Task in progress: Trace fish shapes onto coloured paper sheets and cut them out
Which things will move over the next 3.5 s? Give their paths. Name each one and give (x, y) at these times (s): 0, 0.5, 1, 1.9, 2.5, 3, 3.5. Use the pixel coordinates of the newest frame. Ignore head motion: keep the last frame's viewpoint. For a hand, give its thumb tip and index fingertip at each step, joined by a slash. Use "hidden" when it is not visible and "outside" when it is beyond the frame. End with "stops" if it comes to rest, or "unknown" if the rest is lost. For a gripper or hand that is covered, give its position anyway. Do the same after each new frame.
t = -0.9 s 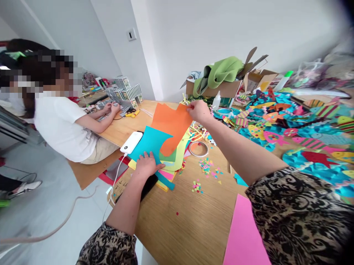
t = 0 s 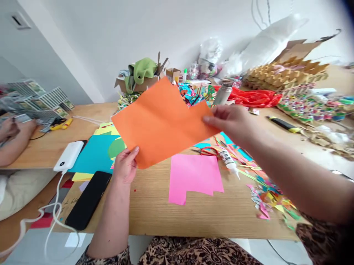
orange paper sheet: (160, 124) (178, 181) (178, 183) (181, 183) (183, 184) (183, 183) (175, 173)
white glue bottle: (228, 161) (228, 161) (226, 149) (232, 159) (228, 154) (229, 139) (230, 138)
left hand: (141, 148)/(140, 146) (157, 183)/(155, 182) (158, 184)/(157, 185) (158, 187)/(157, 186) (152, 185)/(143, 179) (187, 203)/(191, 194) (194, 211)/(195, 197)

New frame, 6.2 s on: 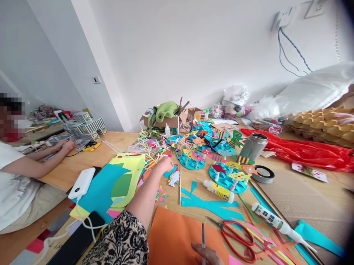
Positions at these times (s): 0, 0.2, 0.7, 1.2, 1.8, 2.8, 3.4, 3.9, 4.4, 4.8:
grey pen: hidden hidden hidden outside (268, 252) (257, 239) (219, 214) (192, 184) (175, 179) (180, 162)
teal and red paper scrap: (170, 172) (171, 172) (170, 172) (179, 162) (201, 209) (196, 196) (164, 163) (162, 160) (158, 160) (168, 167)
left hand: (175, 168)/(172, 164) (176, 164)/(173, 161) (176, 161)/(173, 159) (174, 162)/(170, 160) (192, 211)/(184, 195) (192, 198)/(185, 187) (159, 170)/(155, 168) (157, 167)/(153, 162) (154, 167)/(150, 161) (164, 171)/(161, 165)

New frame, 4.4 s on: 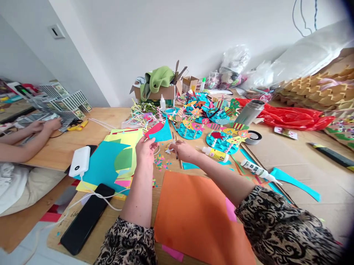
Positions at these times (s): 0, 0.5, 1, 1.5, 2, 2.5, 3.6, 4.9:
grey pen: (176, 149) (183, 132) (189, 135) (200, 135) (198, 139) (196, 136) (198, 152) (202, 163)
teal and red paper scrap: (160, 132) (171, 138) (179, 143) (190, 139) (190, 147) (185, 151) (188, 157) (187, 150)
thin wooden stick: (187, 154) (187, 154) (187, 154) (180, 152) (175, 144) (164, 140) (172, 139) (172, 139)
left hand: (156, 139)/(151, 134) (167, 142)/(163, 137) (174, 146)/(170, 141) (184, 159)/(180, 160) (176, 155)/(176, 157) (161, 150)/(162, 152) (183, 167)/(184, 165) (178, 148)/(180, 147)
right hand: (176, 152)/(171, 150) (174, 136)/(179, 124) (181, 141)/(182, 127) (196, 138)/(194, 123) (196, 145)/(195, 129) (193, 150)/(188, 133) (200, 164)/(192, 156) (207, 175)/(198, 171)

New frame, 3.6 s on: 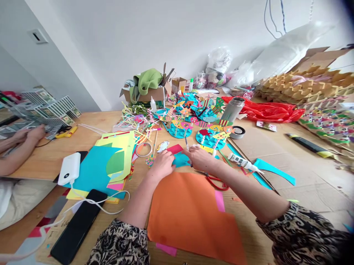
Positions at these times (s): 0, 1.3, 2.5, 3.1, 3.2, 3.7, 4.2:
grey pen: (188, 149) (192, 160) (210, 156) (208, 158) (208, 159) (207, 157) (169, 140)
teal and red paper scrap: (179, 155) (178, 148) stops
white paper fish template: (163, 146) hidden (164, 145) (166, 144) (165, 145) (166, 146) (154, 135)
left hand: (175, 165)/(176, 163) (169, 148)/(172, 146) (162, 148)/(162, 143) (163, 149)/(163, 144) (163, 150)/(163, 144) (162, 151)/(163, 146) (155, 141)/(154, 138)
right hand: (190, 161)/(183, 154) (197, 171)/(188, 168) (201, 161)/(195, 155) (200, 163)/(194, 157) (200, 163)/(194, 158) (198, 162)/(192, 157) (170, 146)/(165, 142)

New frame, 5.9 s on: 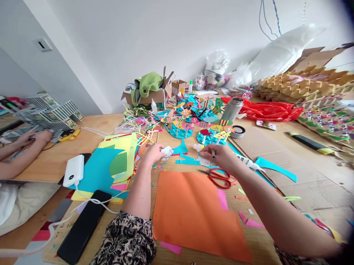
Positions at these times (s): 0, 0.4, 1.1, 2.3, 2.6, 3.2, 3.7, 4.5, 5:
grey pen: (212, 153) (239, 173) (233, 181) (230, 179) (236, 188) (233, 211) (230, 210) (251, 210) (236, 205)
white paper fish template: (166, 152) (167, 158) stops
white paper fish template: (204, 160) (225, 181) (215, 183) (215, 179) (220, 198) (236, 245) (234, 241) (231, 231) (228, 229)
left hand: (167, 157)/(166, 152) (164, 157)/(165, 156) (211, 184)/(204, 185) (198, 226)/(199, 202) (196, 227)/(198, 202) (194, 224)/(196, 201) (196, 225)/(195, 206) (223, 254)/(224, 237) (218, 264)/(218, 243)
right hand: (197, 153)/(201, 156) (220, 170)/(224, 176) (218, 175)/(224, 176) (219, 176)/(221, 177) (225, 194)/(223, 192) (236, 226)/(227, 226) (233, 225)/(226, 224) (248, 219)/(237, 217) (236, 228)/(224, 215)

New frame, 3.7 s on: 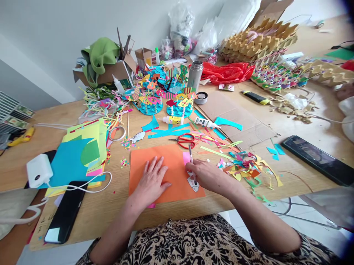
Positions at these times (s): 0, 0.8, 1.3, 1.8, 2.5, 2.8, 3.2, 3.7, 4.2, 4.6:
orange paper sheet: (166, 175) (161, 175) (161, 174) (159, 171) (157, 142) (165, 175) (173, 161) (172, 164) (174, 162) (174, 157)
grey pen: (192, 163) (204, 159) (197, 158) (202, 159) (256, 144) (339, 157) (243, 152) (192, 165) (185, 173) (181, 172)
white paper fish template: (193, 183) (191, 177) (191, 177) (189, 175) (229, 143) (297, 136) (213, 157) (169, 167) (163, 175) (160, 177)
left hand: (168, 182)/(166, 169) (185, 193)/(186, 182) (184, 201)/(183, 188) (180, 197)/(181, 194) (136, 145)/(143, 137) (140, 164)/(140, 160) (150, 172)/(150, 169) (152, 175)/(155, 169) (154, 179)/(158, 172) (153, 176)/(157, 167)
right hand: (194, 173)/(190, 174) (202, 165)/(195, 166) (197, 174)/(188, 168) (193, 171)/(189, 164) (239, 145)/(244, 134) (295, 140)/(320, 130) (223, 157)/(228, 148) (177, 166)/(182, 162) (171, 173)/(177, 170) (167, 174)/(173, 171)

